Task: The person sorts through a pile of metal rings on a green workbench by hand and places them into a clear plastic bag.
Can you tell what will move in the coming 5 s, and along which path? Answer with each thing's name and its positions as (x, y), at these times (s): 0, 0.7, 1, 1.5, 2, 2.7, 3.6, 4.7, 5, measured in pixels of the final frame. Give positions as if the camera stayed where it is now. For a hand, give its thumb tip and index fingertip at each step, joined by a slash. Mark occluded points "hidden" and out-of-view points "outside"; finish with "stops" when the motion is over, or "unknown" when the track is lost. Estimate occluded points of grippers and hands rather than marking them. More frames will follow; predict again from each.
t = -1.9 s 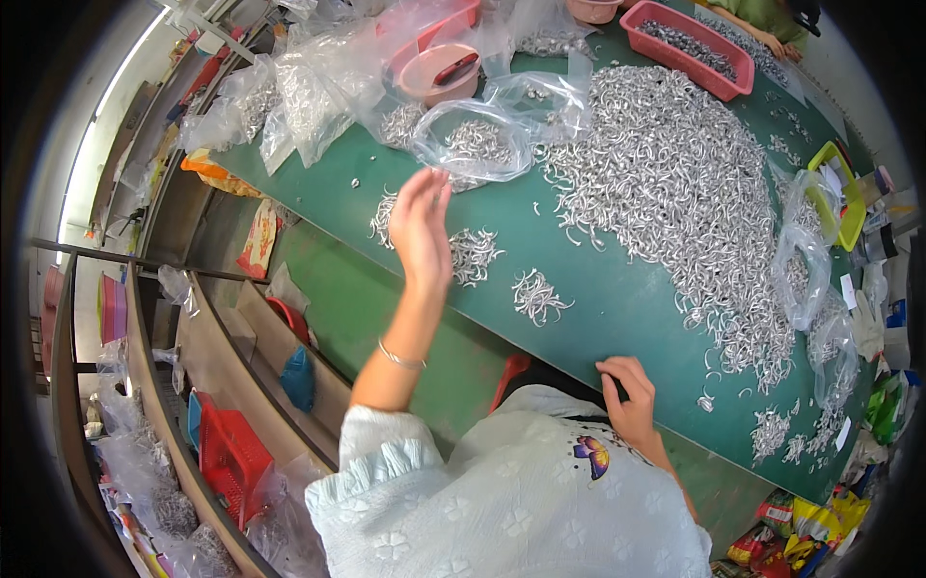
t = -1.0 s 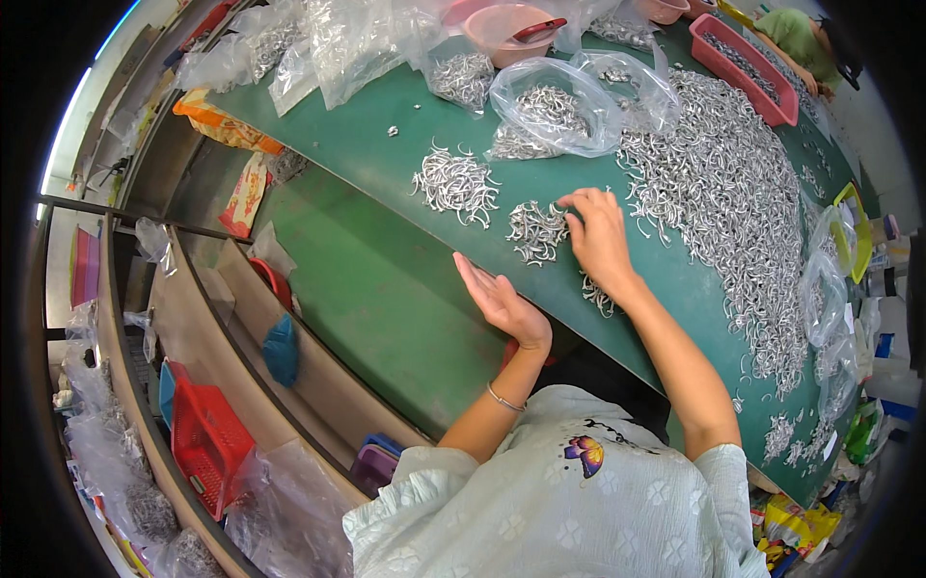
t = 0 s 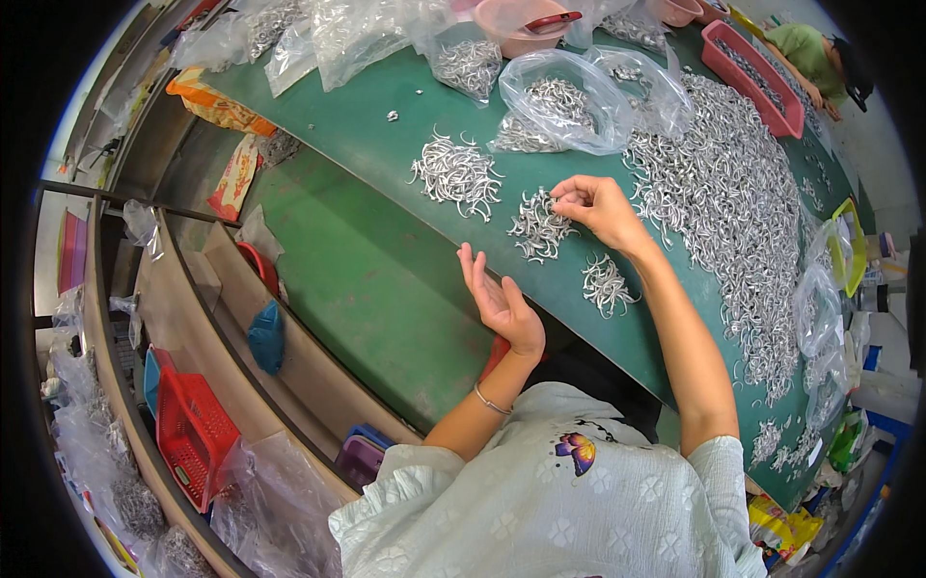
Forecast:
small pile of curved metal pieces: (540, 225) (540, 225) (532, 229) (526, 231) (522, 240) (507, 252) (495, 282) (501, 305) (549, 287)
left hand: (505, 278)/(479, 250) (501, 278)/(471, 250) (496, 267)/(454, 244) (491, 266)/(452, 245) unknown
right hand: (553, 207)/(553, 197) (506, 173)/(499, 165) (544, 204)/(539, 188) (528, 210)/(525, 189) (531, 216)/(544, 186) (510, 243)/(507, 222) (504, 265)/(488, 257) (515, 270)/(481, 267) (535, 264)/(522, 240)

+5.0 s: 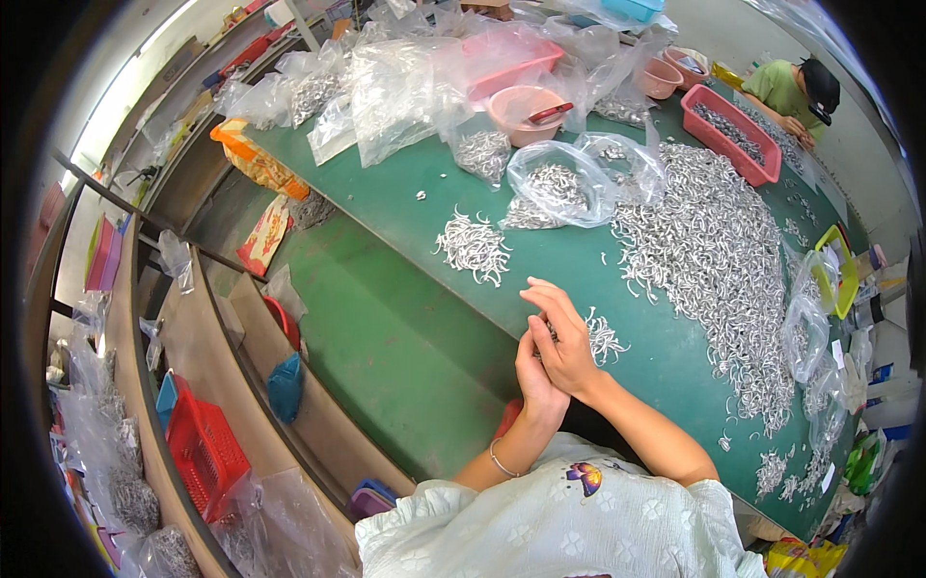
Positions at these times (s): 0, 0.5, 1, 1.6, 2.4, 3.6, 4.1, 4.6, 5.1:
small pile of curved metal pieces: (547, 335) (537, 185) (521, 226) (536, 258) (526, 208) hidden hidden hidden hidden
clear plastic bag with wide rolled rim: (558, 186) (558, 186) (547, 186) (540, 192) (549, 195) (559, 182) stops
left hand: (523, 327)/(542, 310) (522, 174)/(529, 158) (511, 211)/(516, 194) (525, 239)/(532, 224) (516, 192)/(523, 175) (552, 176)/(551, 161) (606, 225)/(611, 211) (582, 208)/(582, 194) (567, 312)/(573, 291)
right hand: (534, 316)/(524, 297) (631, 285)/(628, 262) (578, 205)/(574, 193) (557, 191)/(559, 189) (575, 196)/(573, 181) (574, 188)/(578, 184) (612, 217)/(609, 208) (623, 233)/(619, 224) (632, 323)/(620, 312)

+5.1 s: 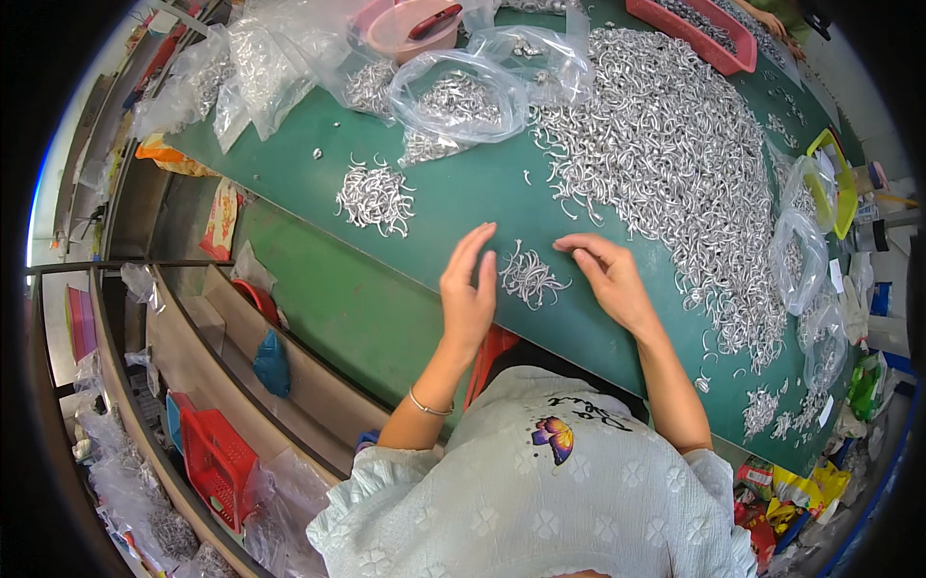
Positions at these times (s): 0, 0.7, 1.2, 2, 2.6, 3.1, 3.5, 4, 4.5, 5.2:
smaller pile of curved metal pieces: (530, 276) (522, 292) (426, 192) (269, 49) hidden hidden hidden outside (565, 349) hidden
small clear plastic bag of metal pieces: (370, 85) (370, 85) (370, 85) (370, 85) (370, 85) (370, 85) (354, 76) outside (579, 328) (584, 324)
left hand: (489, 250)/(491, 225) (505, 323)/(542, 349) (533, 332)/(549, 342) (261, 30)/(269, 22) (333, 37)/(325, 52) (293, 64)/(269, 71) (292, 16)/(304, 16) unknown
right hand: (573, 252)/(558, 240) (514, 328)/(499, 281) (524, 397)/(506, 377) (556, 334)/(552, 330) (554, 336)/(552, 330) (555, 332)/(552, 329) (547, 331)/(544, 327) (550, 286)/(537, 257) (572, 272)/(556, 254) (665, 287)/(658, 285)

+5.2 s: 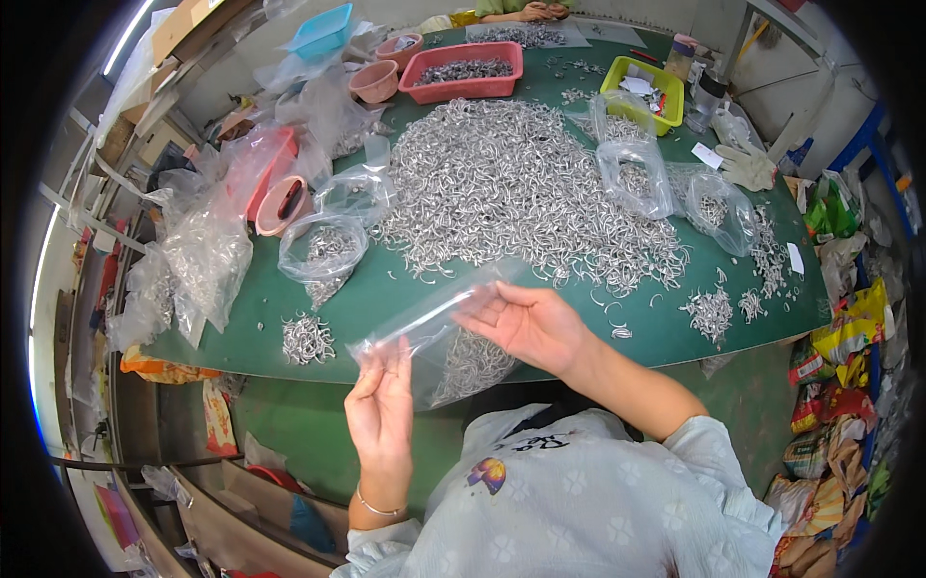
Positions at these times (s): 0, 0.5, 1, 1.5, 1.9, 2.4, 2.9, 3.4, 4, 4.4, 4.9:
small clear plastic bag of metal pieces: (456, 344) (471, 347) (476, 358) (483, 356) (479, 356) (411, 343) (241, 262) (271, 268) (263, 279) stops
left hand: (371, 364)/(373, 345) (449, 379)/(431, 350) (409, 357)/(405, 367) (408, 353)/(428, 347) (454, 345)/(446, 340) (371, 306)/(372, 313) (197, 233)/(200, 244) (229, 263)/(236, 273) (285, 283)/(285, 294) (267, 288)/(261, 284) (302, 330)/(296, 328)
right hand: (499, 282)/(484, 284) (487, 301)/(478, 321) (530, 290)/(520, 312) (525, 302)/(527, 314) (507, 306)/(507, 298) (462, 390)/(456, 390) (467, 371)/(453, 370) (466, 367)/(456, 366) (463, 365)/(458, 363) (457, 368)/(452, 365) (353, 338)/(339, 319)

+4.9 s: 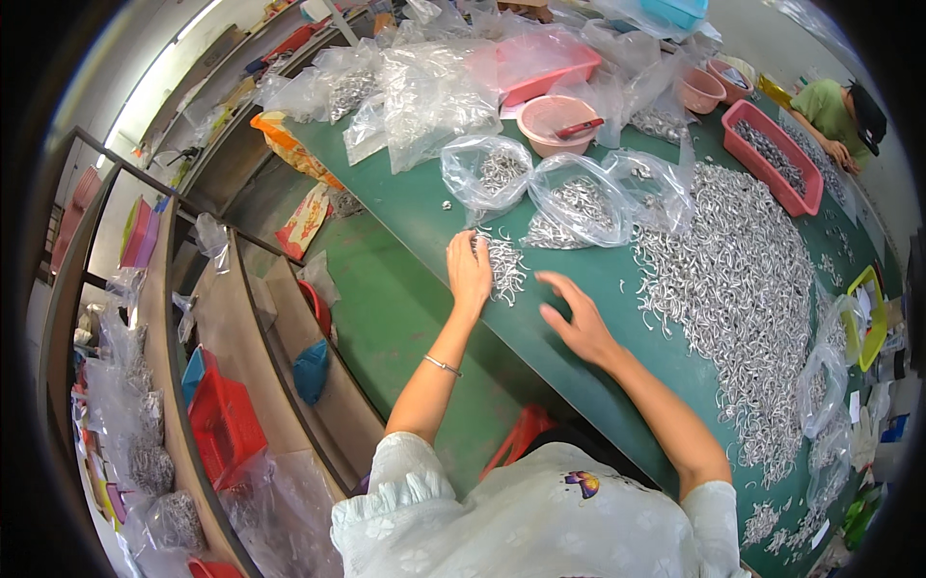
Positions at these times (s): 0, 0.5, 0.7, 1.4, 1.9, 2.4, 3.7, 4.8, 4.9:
medium pile of curved metal pieces: (501, 267) (506, 278) (513, 283) (520, 269) (521, 274) (493, 267) (474, 154) hidden hidden
left hand: (482, 241)/(475, 232) (493, 258)/(493, 242) (480, 265)/(466, 248) (513, 263)/(501, 251) (500, 251)/(503, 245) (483, 249)/(499, 245) (440, 144)/(453, 132) (465, 138)/(474, 137) (468, 142)/(477, 141)
right hand: (544, 307)/(541, 276) (504, 267)/(510, 242) (517, 257)/(516, 239) (538, 252)/(519, 256) (538, 247)/(512, 253) (497, 247)/(487, 244) (569, 285)/(564, 271) (523, 222)/(512, 198) (524, 219)/(515, 200)

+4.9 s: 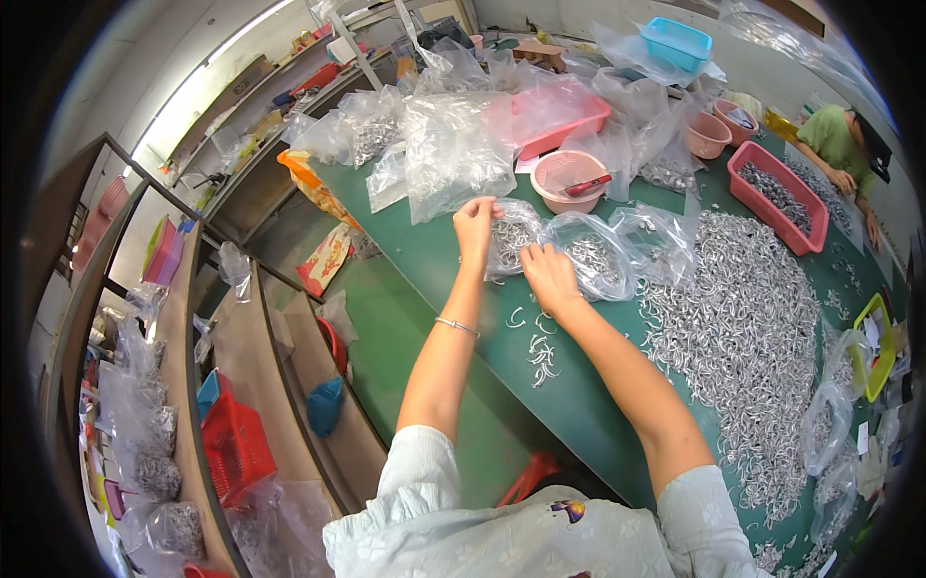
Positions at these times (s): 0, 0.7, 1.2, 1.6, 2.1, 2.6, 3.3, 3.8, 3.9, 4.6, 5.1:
loose handful of curved metal pieces: (540, 351) (540, 351) (543, 359) (536, 367) (523, 409) (511, 444) hidden hidden hidden hidden hidden
tiny cluster of curved metal pieces: hidden hidden hidden hidden hidden hidden (717, 529) (717, 529) (717, 529) (691, 487) (687, 480)
left hand: (484, 198)/(492, 196) (493, 291)/(495, 280) (530, 357)/(532, 335) (521, 412)/(539, 426) (532, 394)/(555, 405) (519, 424)/(534, 434) (471, 195)/(475, 197) (667, 423)/(689, 403) (705, 436)/(732, 417) (698, 461)/(716, 451) (672, 483)/(689, 467)
right hand: (535, 273)/(527, 255) (542, 299)/(539, 290) (554, 342)/(546, 321) (535, 368)/(527, 343) (526, 440)/(521, 419) (533, 453)/(524, 440) (610, 479)/(607, 467) (726, 539)/(737, 531) (718, 539)/(732, 530) (689, 487)/(700, 477) (701, 486)/(705, 474)

